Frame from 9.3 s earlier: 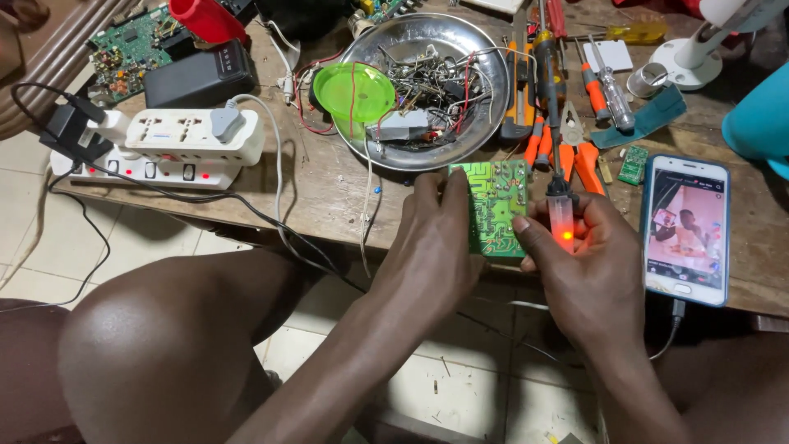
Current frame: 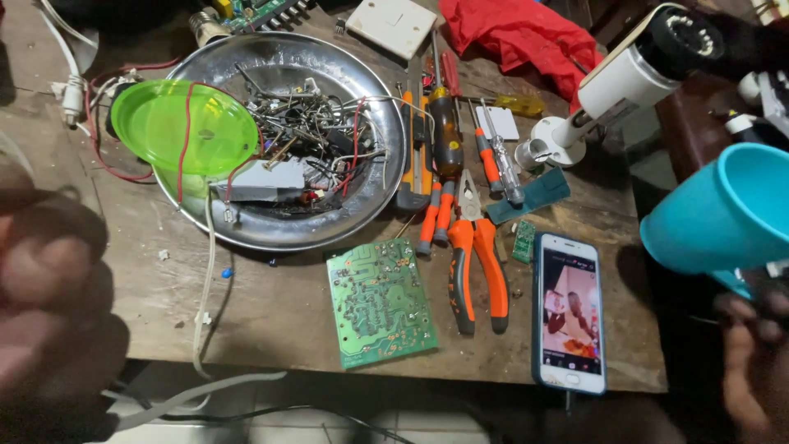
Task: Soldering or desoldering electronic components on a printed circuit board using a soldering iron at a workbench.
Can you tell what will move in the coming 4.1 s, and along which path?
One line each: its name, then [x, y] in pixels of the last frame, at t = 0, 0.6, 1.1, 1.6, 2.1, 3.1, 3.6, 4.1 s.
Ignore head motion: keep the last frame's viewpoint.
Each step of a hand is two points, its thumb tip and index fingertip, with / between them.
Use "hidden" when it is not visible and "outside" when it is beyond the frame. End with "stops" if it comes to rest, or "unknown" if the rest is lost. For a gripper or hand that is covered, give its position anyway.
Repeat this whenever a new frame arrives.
soldering iron with translucent glowing handle: hidden outside outside [8, 102] [394, 272] [576, 138] [560, 219] [558, 218]
teal plastic mug: [721, 216] [672, 200] [676, 203] [662, 208] [651, 225] stops
left hand: [3, 162]/outside [26, 154]/[90, 180] [73, 123]/[149, 170] [80, 146]/[177, 188] [418, 317]/[443, 276] [216, 152]/[249, 159] [301, 171]/[274, 178] [300, 175]/[287, 184]
right hand: outside [701, 239]/[674, 252] [705, 240]/[682, 261] [694, 240]/[687, 278] [394, 377]/[416, 319] [567, 160]/[529, 175] [550, 234]/[523, 247] [543, 229]/[516, 244]

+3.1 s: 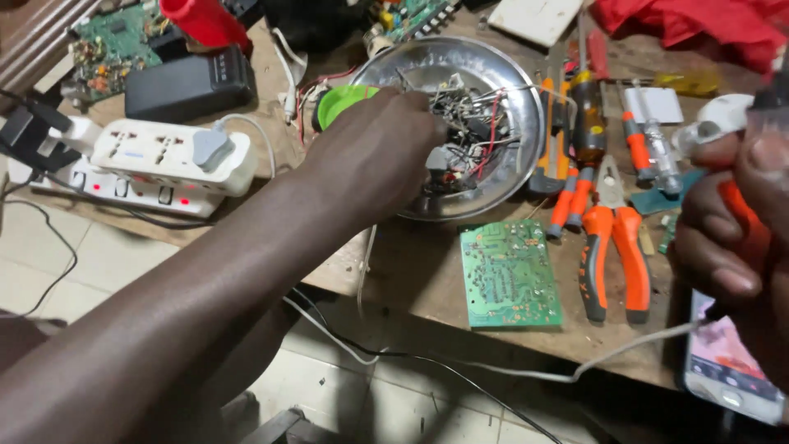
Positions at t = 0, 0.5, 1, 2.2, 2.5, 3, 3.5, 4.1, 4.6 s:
soldering iron with translucent glowing handle: [771, 123] [741, 215] [738, 212] [683, 232] [680, 240] [653, 252] [650, 255] [664, 247] [650, 263]
small resistor: hidden hidden hidden [577, 230] [567, 238] [560, 240] [539, 255] [550, 249] [537, 270]
left hand: [396, 146]/[417, 152] [458, 161]/[437, 167] [454, 166]/[443, 173] [570, 220]/[569, 206] [561, 236]/[560, 228] [553, 236]/[549, 235] [533, 241]/[534, 242] [544, 234]/[536, 239] [538, 251]/[530, 253]
right hand: [755, 148]/[701, 166] [725, 231]/[687, 243] [715, 224]/[677, 239] [570, 245]/[604, 238] [570, 244]/[614, 247] [561, 253]/[596, 256] [552, 265]/[604, 282] [562, 264]/[618, 284] [550, 275]/[608, 290]

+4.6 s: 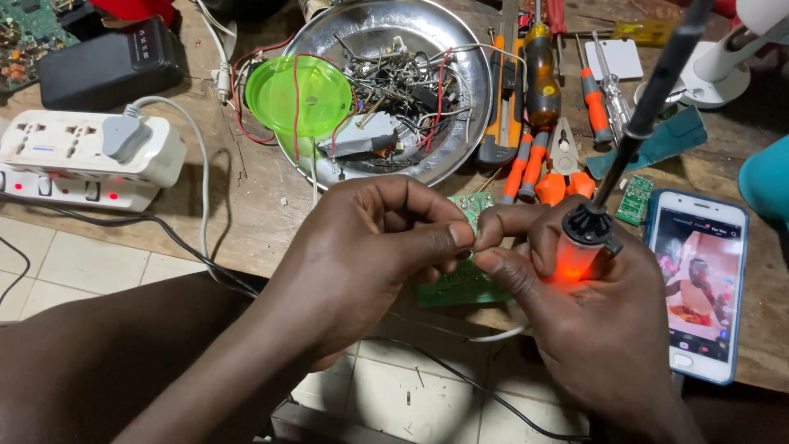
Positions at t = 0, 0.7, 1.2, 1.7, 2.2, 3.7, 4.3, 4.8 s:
soldering iron with translucent glowing handle: [583, 241] [585, 227] [609, 214] [608, 222] [633, 214] [685, 193] [706, 191] [719, 201]
green printed circuit board: [466, 257] [466, 257] [466, 257] [466, 257] [466, 257] [475, 262] [482, 218] [465, 197]
small resistor: [471, 253] [480, 239] [483, 219] [489, 227] [495, 217] hidden hidden hidden
left hand: [473, 232]/[464, 234] [471, 229]/[474, 224] [468, 211]/[470, 202] [478, 221]/[477, 206] [482, 227]/[493, 209] [427, 307]/[489, 210] [459, 250]/[464, 237] [407, 205]/[388, 135]
right hand: [485, 257]/[541, 272] [490, 250]/[551, 274] [506, 239]/[562, 258] [505, 238]/[562, 258] [520, 232]/[575, 249] [566, 213]/[627, 251] [579, 218]/[646, 239] [576, 218]/[647, 244]

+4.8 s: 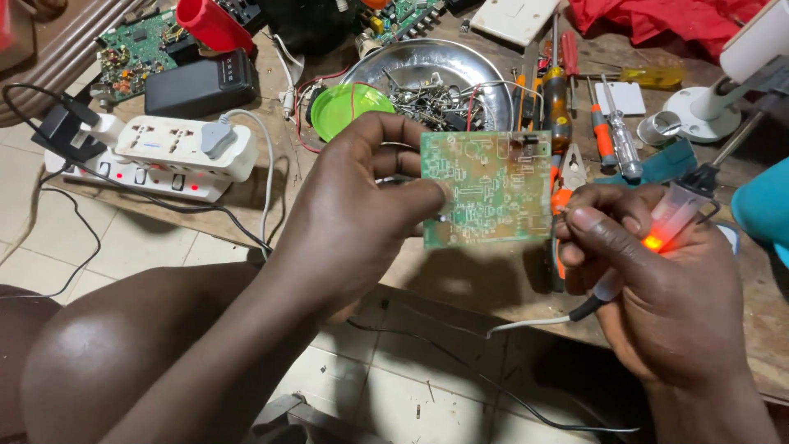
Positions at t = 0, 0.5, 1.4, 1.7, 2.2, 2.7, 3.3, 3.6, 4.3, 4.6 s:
soldering iron with translucent glowing handle: [684, 203] [688, 199] [646, 220] [646, 221] [646, 225] [640, 227] [621, 232] [610, 238] [620, 235] [627, 233]
green printed circuit board: [486, 189] [498, 244] [481, 262] [481, 264] [480, 265] [480, 267] [473, 268] stops
small resistor: hidden hidden [525, 234] [526, 236] [527, 240] [524, 242] [512, 243] [508, 248] stops
left hand: [441, 193]/[428, 144] [452, 251]/[467, 202] [479, 233]/[493, 228] [480, 234]/[492, 232] [477, 236]/[486, 234] [475, 235]/[483, 234] [466, 245]/[470, 228] [486, 242]/[455, 235] stops
right hand: [574, 217]/[630, 237] [587, 216]/[638, 230] [547, 236]/[595, 252] [544, 236]/[596, 259] [547, 239]/[592, 256] [543, 238]/[590, 259] [530, 245]/[577, 268] [515, 246]/[569, 277] [522, 255]/[574, 270] [524, 253]/[578, 271]

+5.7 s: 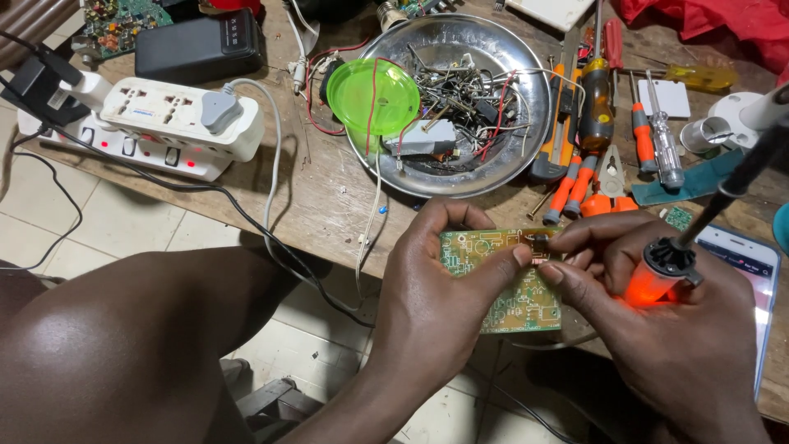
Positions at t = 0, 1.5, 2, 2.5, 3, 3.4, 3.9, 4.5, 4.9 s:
soldering iron with translucent glowing handle: [664, 266] [716, 252] [717, 249] [676, 244] [668, 242] [675, 246] [676, 243] [756, 241] [770, 239]
green printed circuit board: [502, 280] [509, 254] [506, 241] [518, 228] [527, 226] stops
small resistor: [539, 261] [574, 246] [573, 256] [543, 259] [534, 258] [538, 258] [541, 257] [602, 251] [619, 250]
left hand: [522, 247]/[487, 236] [424, 182]/[476, 221] [409, 177]/[481, 184] [497, 263]/[511, 179] [518, 258]/[514, 196] [513, 256]/[509, 196] [516, 259]/[502, 202] [505, 247]/[497, 203] [503, 242]/[490, 196]
right hand: [550, 265]/[608, 296] [600, 250]/[651, 279] [598, 251]/[651, 282] [561, 258]/[625, 293] [555, 260]/[618, 284] [556, 254]/[624, 296] [555, 251]/[616, 293] [623, 243]/[679, 268] [639, 246]/[695, 272]

